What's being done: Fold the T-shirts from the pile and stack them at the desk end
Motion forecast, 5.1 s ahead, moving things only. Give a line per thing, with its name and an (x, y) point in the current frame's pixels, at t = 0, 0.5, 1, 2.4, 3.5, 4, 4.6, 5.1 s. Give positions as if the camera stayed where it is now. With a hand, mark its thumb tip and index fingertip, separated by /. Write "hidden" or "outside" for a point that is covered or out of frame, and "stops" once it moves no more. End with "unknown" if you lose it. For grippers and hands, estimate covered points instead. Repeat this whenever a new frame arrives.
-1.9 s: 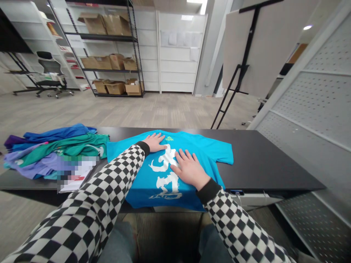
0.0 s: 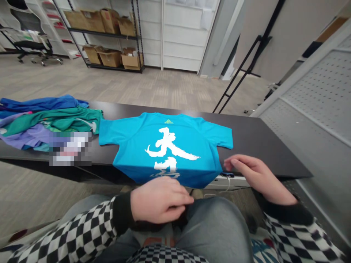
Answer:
turquoise T-shirt with white print: (167, 148) (167, 148) (167, 148) (167, 148) (167, 151) (147, 161) (134, 163) (152, 155)
left hand: (182, 206)/(193, 196) (170, 185)/(176, 176) (171, 195)/(178, 182) (126, 143)/(127, 135) (145, 152)/(149, 148) (150, 156)/(155, 152) (142, 149)/(147, 147) (149, 138)/(152, 140)
right hand: (229, 161)/(224, 165) (241, 181)/(237, 179) unknown

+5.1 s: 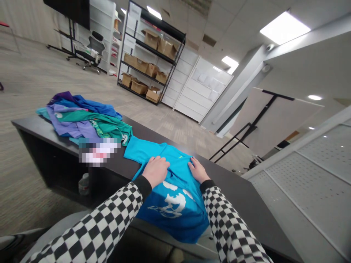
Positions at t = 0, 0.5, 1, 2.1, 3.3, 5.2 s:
turquoise T-shirt with white print: (172, 184) (171, 184) (169, 185) (168, 179) (165, 181) (169, 182)
left hand: (166, 167)/(166, 169) (165, 172)/(168, 171) (171, 179)/(166, 181) (196, 231)/(195, 235) (191, 203)/(187, 214) (180, 184)/(179, 187)

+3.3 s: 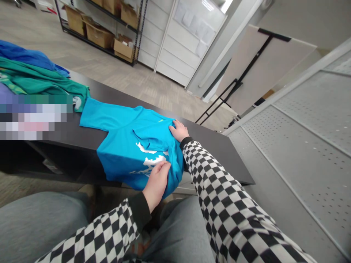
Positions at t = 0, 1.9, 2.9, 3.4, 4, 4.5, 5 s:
left hand: (173, 162)/(169, 172) (159, 146)/(160, 149) (152, 143)/(152, 133) (148, 134)/(149, 132) (149, 127)/(149, 129) (156, 136)/(154, 121) (155, 138)/(160, 141)

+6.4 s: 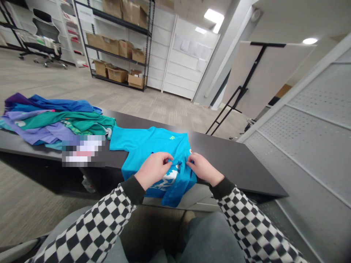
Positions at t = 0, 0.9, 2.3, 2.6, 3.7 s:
left hand: (172, 163)/(173, 161) (170, 163)/(172, 161) (156, 150)/(157, 154) (152, 147)/(153, 152) (180, 188)/(174, 193)
right hand: (187, 162)/(188, 165) (192, 162)/(190, 164) (183, 161)/(181, 155) (183, 163)/(181, 154) (179, 142)/(182, 136)

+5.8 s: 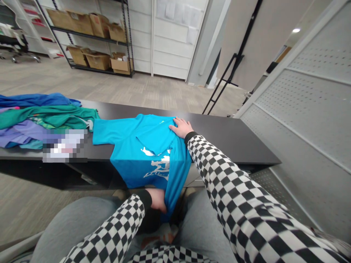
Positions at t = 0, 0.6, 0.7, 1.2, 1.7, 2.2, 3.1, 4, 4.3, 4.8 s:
left hand: (165, 217)/(167, 207) (165, 218)/(163, 209) (167, 211)/(167, 203) (181, 205)/(176, 207) (155, 147)/(147, 135) (103, 124)/(98, 124) (181, 118)/(177, 117) (151, 123)/(153, 118) (150, 122)/(152, 117) (148, 121)/(151, 116)
right hand: (170, 125)/(173, 119) (170, 125)/(173, 119) (170, 125)/(173, 119) (169, 125)/(173, 119) (169, 125)/(173, 118) (169, 125)/(173, 118) (169, 126)/(172, 118) (183, 128)/(184, 132) (179, 138)/(182, 140) (182, 139)/(182, 139)

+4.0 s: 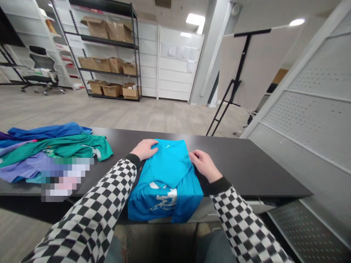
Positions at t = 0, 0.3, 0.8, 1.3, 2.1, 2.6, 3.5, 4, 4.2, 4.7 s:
turquoise T-shirt with white print: (166, 179) (166, 179) (166, 178) (166, 182) (168, 190) (168, 195) (173, 182) (172, 186) (171, 187) (171, 183)
left hand: (157, 148)/(159, 143) (155, 147)/(158, 141) (154, 147)/(157, 140) (121, 198)/(122, 196) (151, 212)/(153, 205) (146, 209)/(145, 213) (160, 213)/(159, 218) (156, 198)/(151, 209) (146, 165)/(145, 170) (155, 148)/(151, 149)
right hand: (190, 154)/(191, 158) (186, 165)/(190, 167) (189, 166)/(190, 165) (169, 160)/(165, 153) (153, 167)/(152, 156) (154, 165)/(155, 154) (186, 163)/(191, 164) (188, 163)/(189, 161) stops

